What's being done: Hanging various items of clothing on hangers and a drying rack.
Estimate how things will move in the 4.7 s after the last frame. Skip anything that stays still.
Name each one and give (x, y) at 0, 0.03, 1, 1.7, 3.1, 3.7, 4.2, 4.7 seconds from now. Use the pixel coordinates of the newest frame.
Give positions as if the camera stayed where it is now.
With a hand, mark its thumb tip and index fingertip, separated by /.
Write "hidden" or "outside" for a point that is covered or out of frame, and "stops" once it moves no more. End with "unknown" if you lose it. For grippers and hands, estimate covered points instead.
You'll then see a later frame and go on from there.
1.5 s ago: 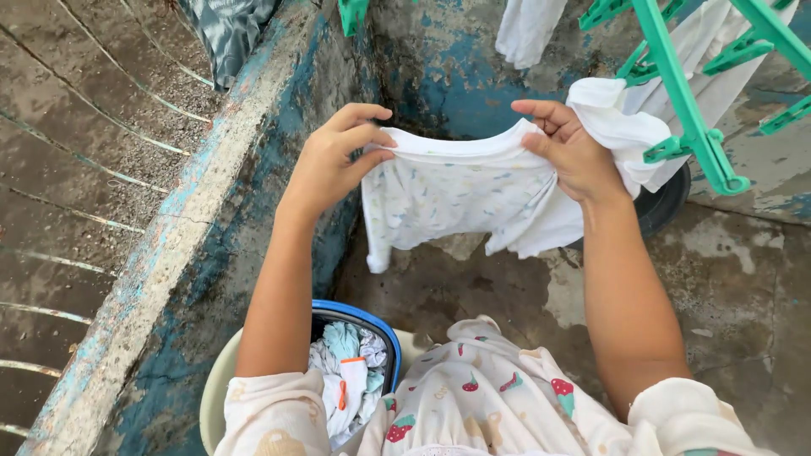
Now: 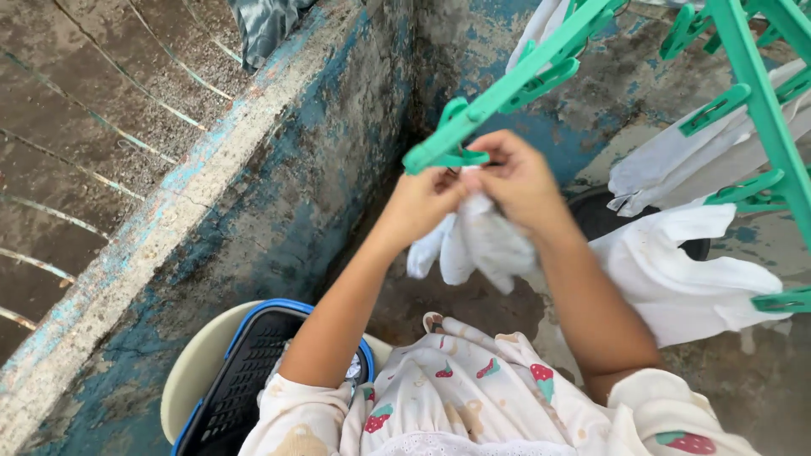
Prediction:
white baby shirt with small pastel print: (475, 234) (469, 238) (391, 177) (365, 163) (439, 148) (418, 157) (372, 165) (393, 158)
green plastic clip drying rack: (716, 63) (716, 63) (716, 63) hidden outside outside outside outside
left hand: (455, 178)/(453, 163) (464, 185)/(458, 168) (330, 112)/(344, 88) (377, 68)/(381, 66) (442, 85)/(441, 77) (390, 174)/(383, 164) (330, 162)/(332, 159) (363, 96)/(353, 99)
right hand: (475, 171)/(476, 149) (466, 172)/(466, 151) (441, 85)/(439, 81) unknown

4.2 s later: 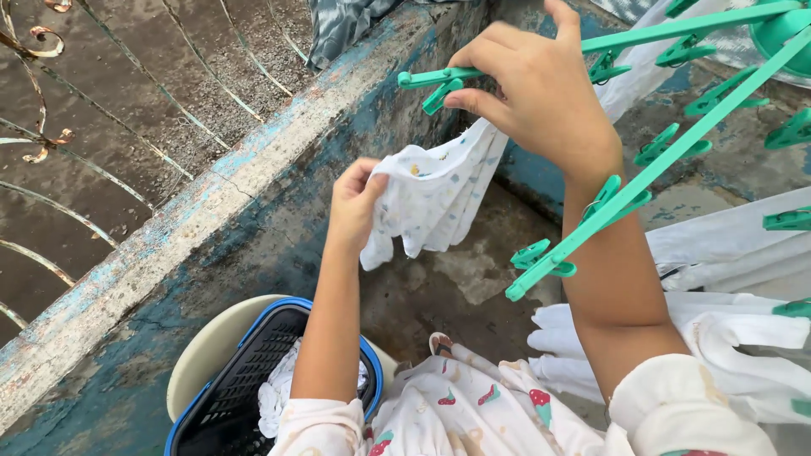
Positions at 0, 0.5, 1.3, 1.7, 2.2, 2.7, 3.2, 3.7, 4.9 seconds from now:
white baby shirt with small pastel print: (433, 190) (464, 191) (453, 181) (467, 146) hidden hidden hidden hidden hidden
green plastic clip drying rack: (735, 63) (779, 72) (783, 60) (642, 147) hidden hidden hidden hidden hidden
bunch of orange-trimmed white and mint clothes: hidden hidden hidden hidden (267, 428) (329, 369) (272, 354) (279, 370) (267, 370)
small white garment: hidden hidden hidden hidden (275, 414) (275, 414) (275, 414) (302, 390) (264, 413)
left hand: (387, 177)/(389, 174) (438, 121)/(427, 123) (431, 117)/(420, 102) (356, 193)/(352, 181) (185, 379)/(184, 373) (216, 454)/(215, 448) outside/(213, 455) (317, 410)/(297, 396) (268, 421)/(243, 402)
right hand: (451, 104)/(464, 80) (474, 114)/(470, 89) (451, 92)/(440, 36) (377, 200)/(367, 184) (245, 358)/(227, 358) (328, 393)/(317, 386) (296, 338)/(288, 332) (309, 354)/(300, 351) (327, 341)/(306, 327)

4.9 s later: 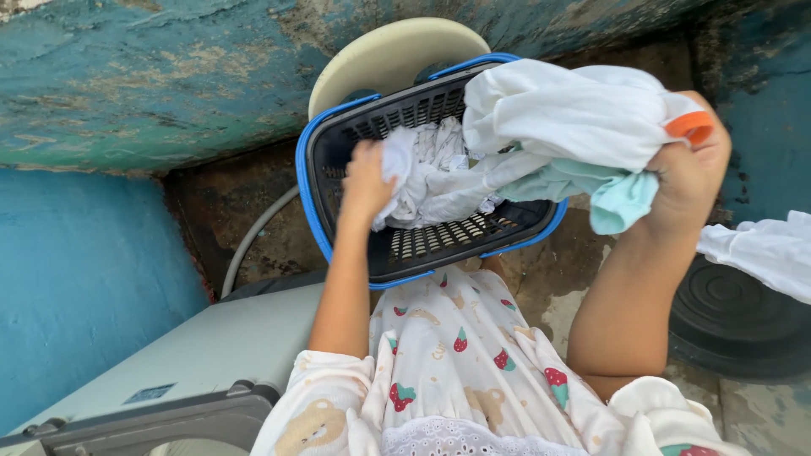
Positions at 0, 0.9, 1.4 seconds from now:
bunch of orange-trimmed white and mint clothes: (583, 139) (545, 216) (524, 258)
small white garment: (403, 171) (454, 169) (594, 199)
left hand: (400, 181)/(384, 145) (434, 192)/(464, 163) (577, 207)/(629, 165)
right hand: (652, 156)/(652, 119) (463, 191)/(452, 174) (615, 239)/(594, 216)

